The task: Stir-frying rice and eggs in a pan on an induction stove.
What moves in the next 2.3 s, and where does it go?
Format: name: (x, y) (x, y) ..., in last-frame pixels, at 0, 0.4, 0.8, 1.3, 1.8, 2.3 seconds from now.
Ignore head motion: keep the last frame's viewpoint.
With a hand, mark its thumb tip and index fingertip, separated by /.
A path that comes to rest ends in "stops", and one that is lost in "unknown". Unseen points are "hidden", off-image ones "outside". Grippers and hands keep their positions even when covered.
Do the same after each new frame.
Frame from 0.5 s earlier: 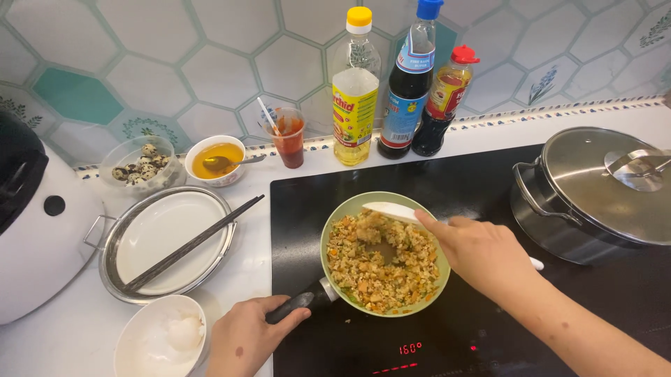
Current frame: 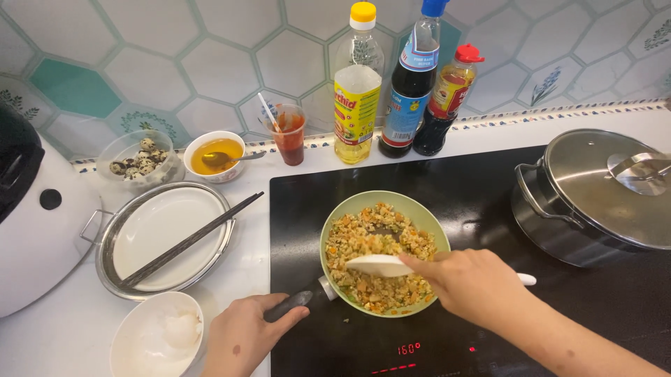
white plastic rice paddle: (396, 267) (400, 252) (397, 244) (398, 209) (403, 227) (410, 258)
right hand: (430, 282)/(398, 254) (429, 270)/(401, 245) (436, 252)/(388, 237) (436, 231)/(399, 212) (451, 247)/(415, 216) (442, 271)/(415, 240)

